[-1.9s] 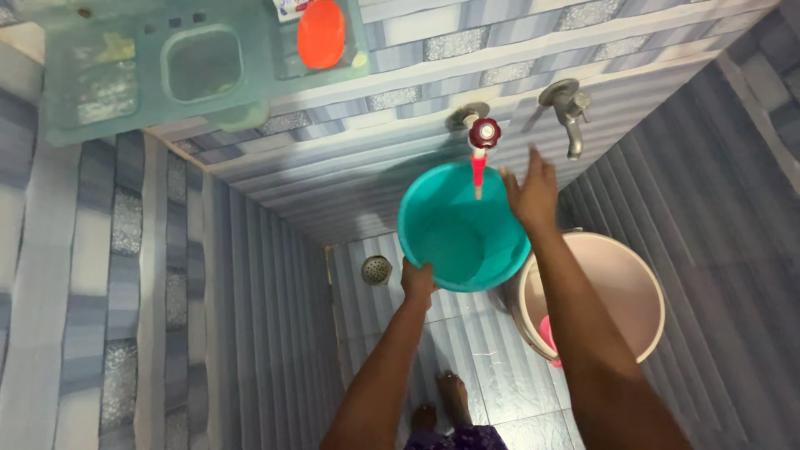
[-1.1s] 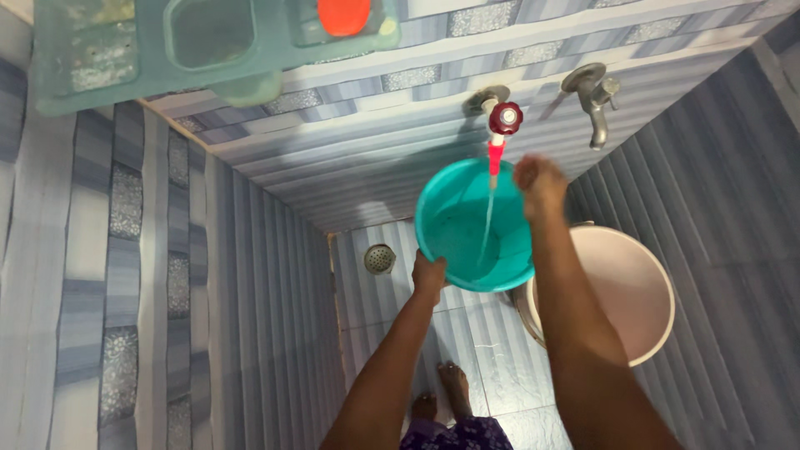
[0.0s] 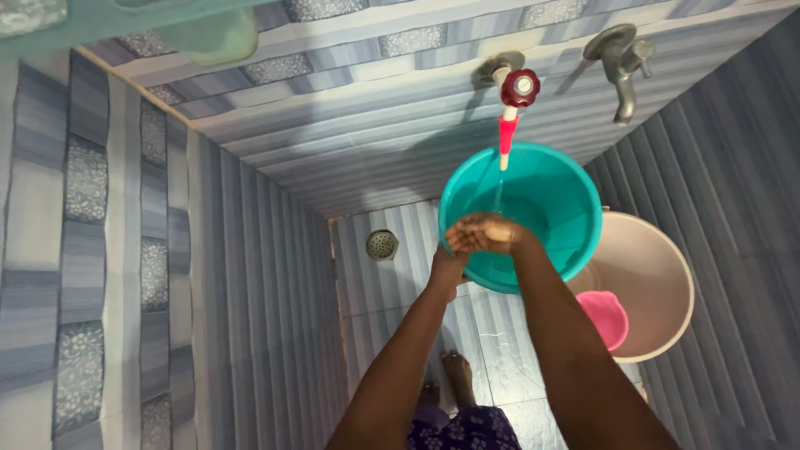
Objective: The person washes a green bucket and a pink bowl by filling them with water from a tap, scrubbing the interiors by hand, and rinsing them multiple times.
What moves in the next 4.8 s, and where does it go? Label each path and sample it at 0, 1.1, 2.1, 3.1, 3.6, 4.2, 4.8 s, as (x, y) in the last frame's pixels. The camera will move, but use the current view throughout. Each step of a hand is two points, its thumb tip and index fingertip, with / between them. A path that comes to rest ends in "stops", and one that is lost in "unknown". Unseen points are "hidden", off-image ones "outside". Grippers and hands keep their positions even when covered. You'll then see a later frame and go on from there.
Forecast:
green plastic bucket: (520, 217) (493, 206) (504, 213) (497, 204) (489, 207) (476, 216) (473, 239)
dark red tap knob: (520, 87) (520, 87) (520, 87) (520, 87) (520, 87) (504, 81) (526, 61)
left hand: (467, 253)/(461, 237) (451, 249)/(436, 229) (456, 252)/(443, 233) (451, 248)/(441, 230) (447, 249)/(429, 227) (439, 257)/(414, 241) (433, 277)/(411, 256)
right hand: (462, 225)/(450, 233) (539, 164)/(531, 162) (460, 213)/(448, 213) (501, 167)/(498, 159) (545, 133)/(545, 129) (491, 99)/(507, 67) (527, 172)/(524, 173)

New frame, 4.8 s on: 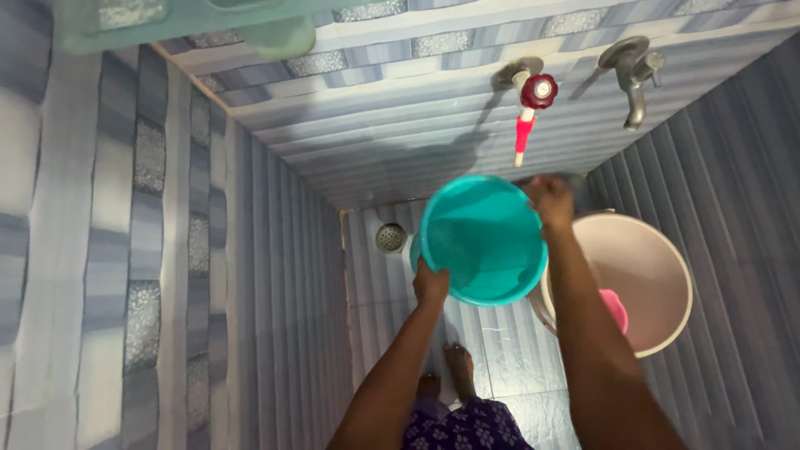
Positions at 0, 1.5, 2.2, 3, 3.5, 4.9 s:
green plastic bucket: (482, 240) (626, 264) (617, 192) (691, 144) (670, 128) (675, 112)
left hand: (444, 272)/(424, 252) (506, 289)/(496, 228) (483, 250)/(465, 190) (506, 207)/(491, 135) (491, 191)/(479, 129) (485, 129)/(475, 103)
right hand: (536, 181)/(533, 182) (476, 231)/(474, 219) (548, 154)/(557, 148) (533, 84)/(529, 55) (488, 134)/(483, 137) (493, 81)/(495, 81)

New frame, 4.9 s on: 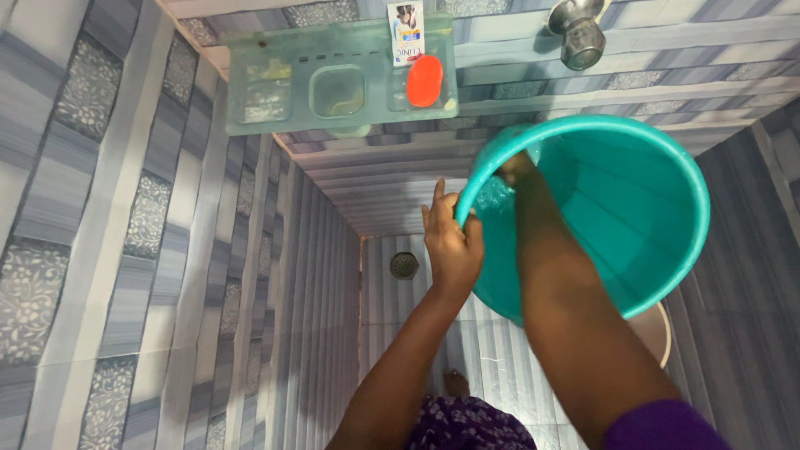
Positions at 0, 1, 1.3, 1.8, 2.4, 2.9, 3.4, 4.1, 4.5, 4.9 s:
green plastic bucket: (581, 219) (587, 219) (592, 215) (591, 212) (583, 204) (581, 200) (591, 212) (580, 218) (598, 213) (608, 215)
left hand: (468, 215)/(462, 199) (469, 212)/(460, 183) (476, 207)/(470, 173) (478, 200)/(475, 174) (479, 196)/(458, 169) (472, 194)/(455, 168) (487, 184)/(523, 132) (521, 110)/(540, 96) (518, 117)/(531, 103) (522, 125)/(539, 112)
right hand: (488, 156)/(490, 156) (554, 120)/(554, 119) (512, 141)/(507, 127) (515, 274)/(521, 270) (523, 279)/(536, 293) (524, 296)/(518, 289) (517, 297)/(513, 294) (535, 325)/(543, 308) (611, 268)/(702, 225) (629, 157)/(720, 92)

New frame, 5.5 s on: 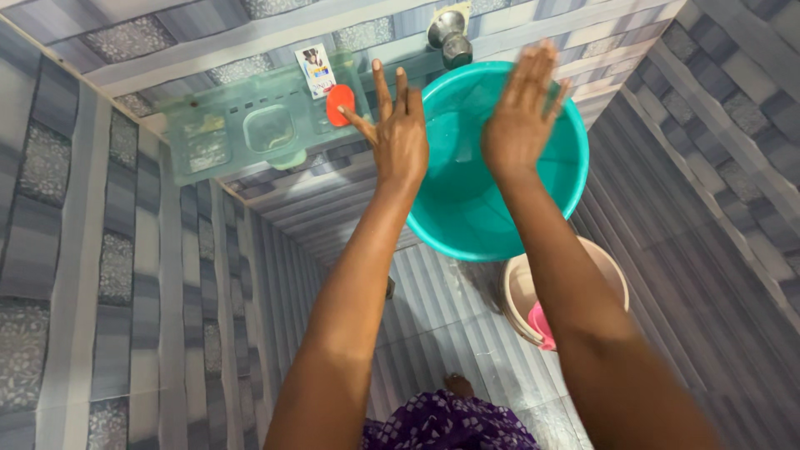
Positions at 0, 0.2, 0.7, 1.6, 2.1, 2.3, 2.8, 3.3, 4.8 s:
green plastic bucket: (495, 161) (494, 161) (494, 163) (502, 159) (502, 161) (505, 161) (499, 158) (493, 153) (508, 145)
left hand: (403, 117)/(413, 101) (400, 118)/(412, 103) (400, 133)/(409, 105) (402, 131)/(411, 99) (404, 132)/(411, 100) (409, 130)/(417, 102) (401, 132)/(410, 102) (398, 124)/(410, 78) (408, 132)/(411, 97)
right hand: (512, 112)/(533, 49) (510, 123)/(574, 78) (466, 112)/(465, 59) (451, 114)/(453, 62) (526, 111)/(583, 54) (467, 119)/(471, 63) (543, 121)/(596, 79) (556, 110)/(576, 106) (555, 138)/(611, 90)

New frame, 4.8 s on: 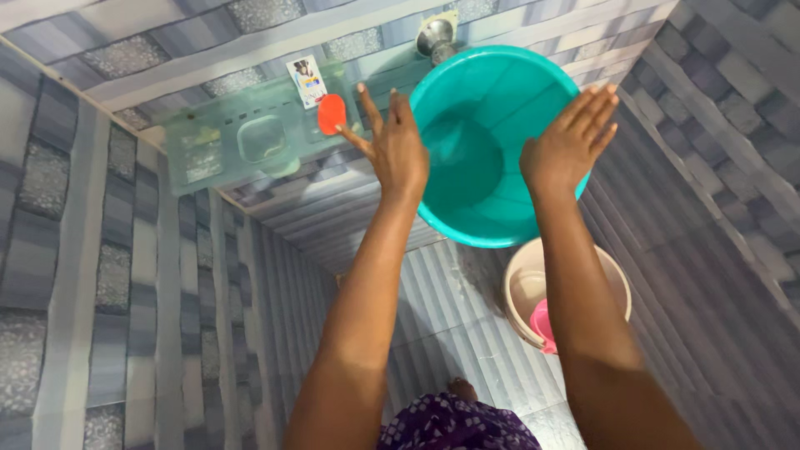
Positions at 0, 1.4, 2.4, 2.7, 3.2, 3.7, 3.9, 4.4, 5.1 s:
green plastic bucket: (499, 146) (495, 139) (506, 148) (501, 159) (497, 162) (494, 161) (497, 161) (494, 168) (486, 173)
left hand: (399, 137)/(401, 102) (397, 145)/(393, 102) (410, 135)/(407, 102) (407, 148)/(405, 112) (403, 151)/(404, 116) (398, 157)/(397, 119) (397, 157)/(398, 121) (401, 162)/(401, 129) (396, 173)/(394, 141)
right hand: (545, 138)/(598, 89) (522, 87)/(534, 37) (436, 204)/(433, 210) (506, 219)/(516, 204) (467, 227)/(469, 227) (416, 196)/(413, 191) (458, 222)/(458, 217) (484, 216)/(488, 199) (429, 215)/(433, 209)

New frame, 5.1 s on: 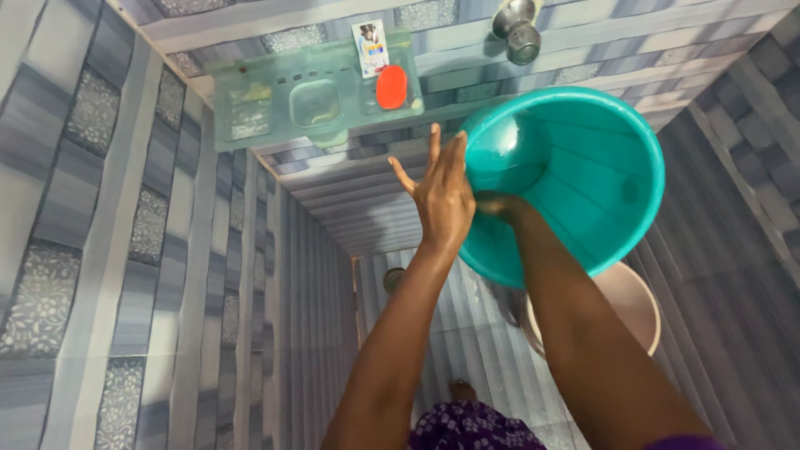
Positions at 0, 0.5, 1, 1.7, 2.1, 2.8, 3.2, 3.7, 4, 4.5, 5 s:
right hand: (467, 217)/(471, 211) (514, 197)/(523, 191) (476, 133)/(484, 122) (474, 184)/(473, 183) (507, 158)/(507, 123) (492, 175)/(480, 146) (492, 172)/(484, 144) (495, 174)/(491, 148) (475, 186)/(468, 164) (522, 183)/(520, 163) (482, 164)/(486, 132)

